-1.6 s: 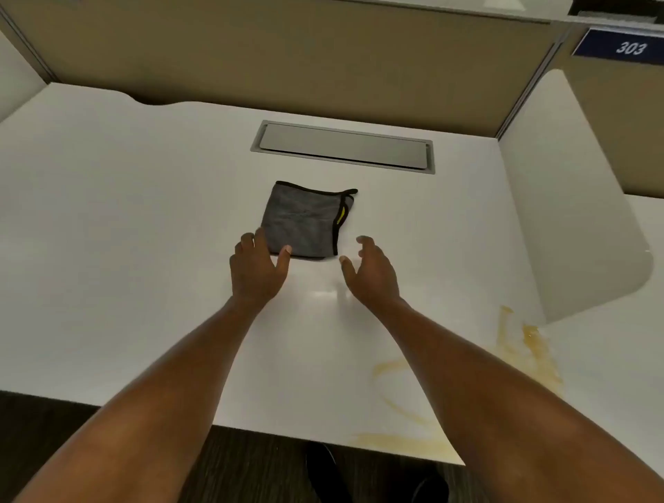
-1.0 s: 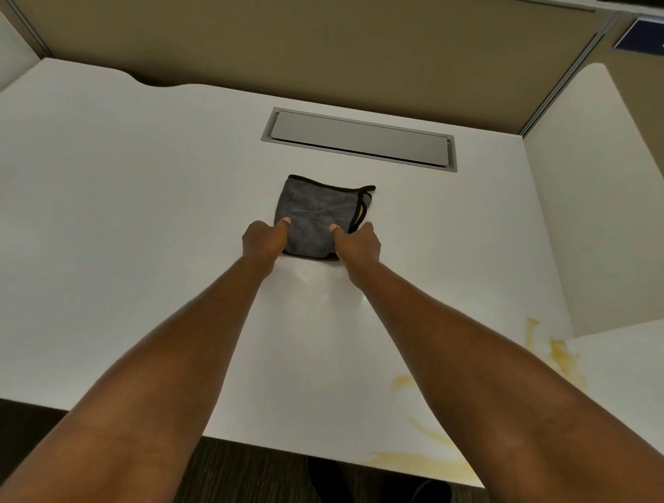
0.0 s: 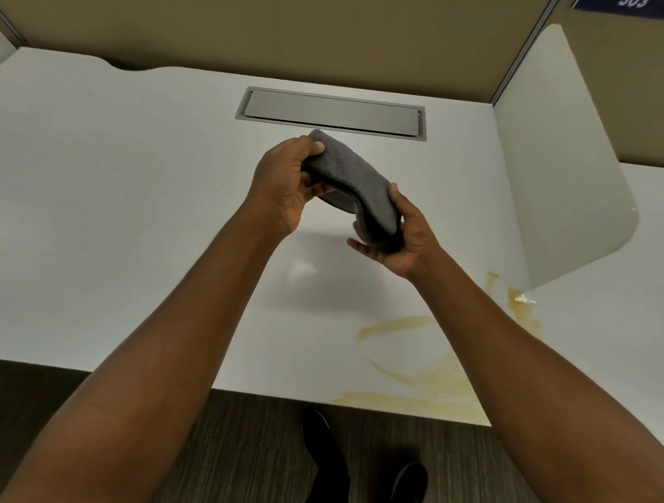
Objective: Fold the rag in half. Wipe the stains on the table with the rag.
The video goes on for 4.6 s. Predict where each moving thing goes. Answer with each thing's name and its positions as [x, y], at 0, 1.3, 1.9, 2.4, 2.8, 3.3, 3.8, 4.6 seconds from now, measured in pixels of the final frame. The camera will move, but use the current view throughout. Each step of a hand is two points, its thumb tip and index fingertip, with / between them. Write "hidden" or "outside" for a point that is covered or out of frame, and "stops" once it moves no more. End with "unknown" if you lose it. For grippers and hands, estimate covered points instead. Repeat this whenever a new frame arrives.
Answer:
gray rag with black trim: [355, 185] [402, 305] [398, 261] [418, 308] [397, 259] [428, 260] [386, 313] [438, 348]
left hand: [317, 150]/[319, 146] [323, 314]/[306, 311] [294, 324]/[281, 307] [288, 325]/[282, 306] stops
right hand: [386, 187]/[368, 200] [394, 306]/[403, 260] [363, 265]/[370, 229] [390, 319]/[377, 286] [361, 262]/[368, 225] [393, 252]/[393, 222] [342, 331]/[343, 284] [387, 368]/[392, 314]

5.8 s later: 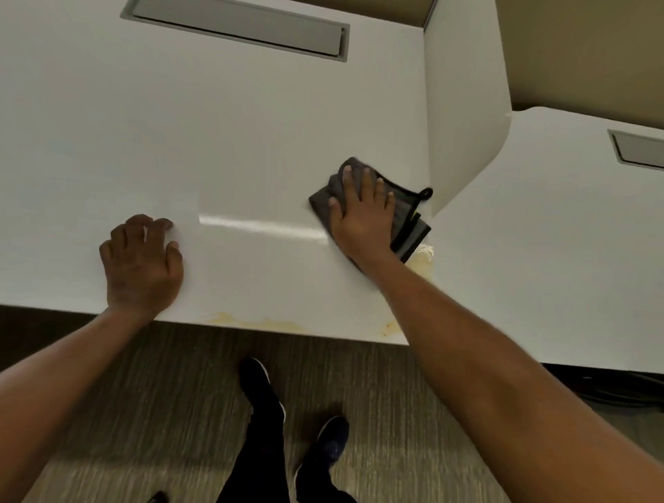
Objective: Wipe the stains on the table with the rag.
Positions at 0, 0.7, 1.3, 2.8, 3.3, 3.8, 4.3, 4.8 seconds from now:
gray rag with black trim: [368, 213] [396, 204] [405, 247] [409, 274] [398, 284] [391, 303] [305, 233] [365, 308]
left hand: [170, 249]/[161, 228] [171, 249]/[162, 227] [169, 247]/[159, 228] [170, 247]/[161, 227] [171, 247]/[162, 227] [168, 248]/[159, 228] [161, 249]/[159, 229] [98, 258]/[89, 236]
right hand: [335, 203]/[350, 175] [361, 188]/[388, 164] [372, 221]/[399, 195] [390, 236]/[429, 225] [367, 249]/[393, 223] [352, 279]/[377, 247] [248, 216]/[289, 186] [321, 303]/[340, 255]

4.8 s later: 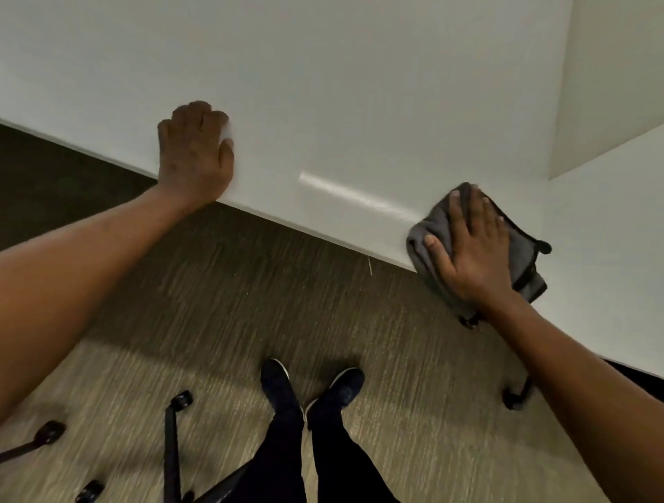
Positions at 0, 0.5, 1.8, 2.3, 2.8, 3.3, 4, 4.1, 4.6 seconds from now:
gray rag with black trim: [475, 252] [296, 186] [291, 195] [455, 256] [522, 286] [516, 308] [504, 240] [506, 218] [501, 304]
left hand: [223, 143]/[216, 119] [187, 136]/[189, 111] [177, 132]/[186, 116] [365, 193]/[354, 174] [467, 232]/[452, 213] [464, 232]/[450, 209] [463, 233]/[451, 209] [462, 233]/[452, 208] [463, 233]/[454, 203]
right hand: [429, 238]/[456, 195] [234, 184]/[275, 140] [241, 213]/[236, 159] [404, 273]/[413, 221] [478, 295]/[491, 251] [516, 296]/[551, 270] [547, 197]/[523, 212] [550, 180]/[526, 196] [535, 260]/[512, 271]

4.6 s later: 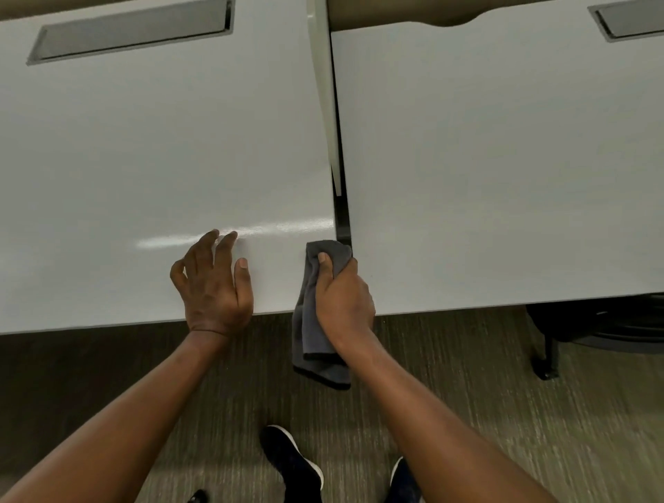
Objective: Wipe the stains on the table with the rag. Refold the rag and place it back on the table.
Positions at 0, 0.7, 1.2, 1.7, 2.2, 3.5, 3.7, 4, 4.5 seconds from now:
gray rag with black trim: [320, 311] [319, 296] [292, 260] [156, 206] [100, 279] [182, 318] [195, 324] [66, 408] outside
left hand: [239, 261]/[227, 236] [235, 263]/[222, 236] [120, 271]/[108, 251] outside outside [14, 272]/outside [54, 288]/[51, 265] [38, 302]/[79, 322] outside
right hand: [323, 254]/[331, 268] [303, 255]/[343, 232] [235, 237]/[278, 202] [79, 202]/[129, 164] [48, 316]/[48, 267] unknown

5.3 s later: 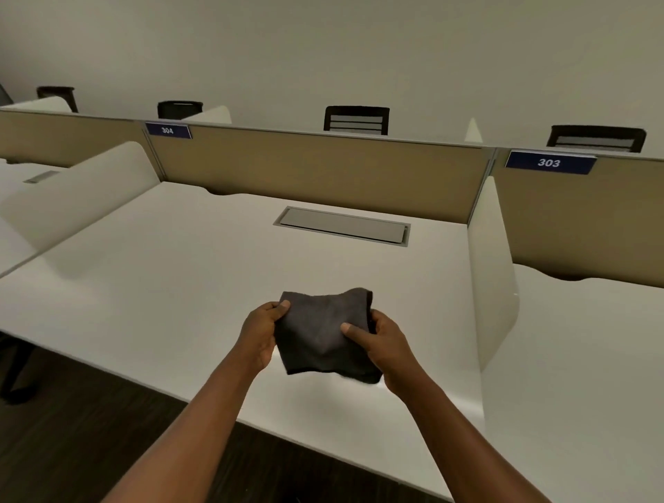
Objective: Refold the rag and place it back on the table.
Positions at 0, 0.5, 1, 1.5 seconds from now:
gray rag with black trim: [327, 335] [295, 303] [298, 276] [298, 279]
left hand: [288, 302]/[292, 309] [287, 273]/[310, 295] [292, 256]/[282, 256] [302, 288]/[297, 267]
right hand: [339, 319]/[348, 313] [291, 262]/[300, 263] [316, 262]/[332, 266] [300, 297]/[312, 280]

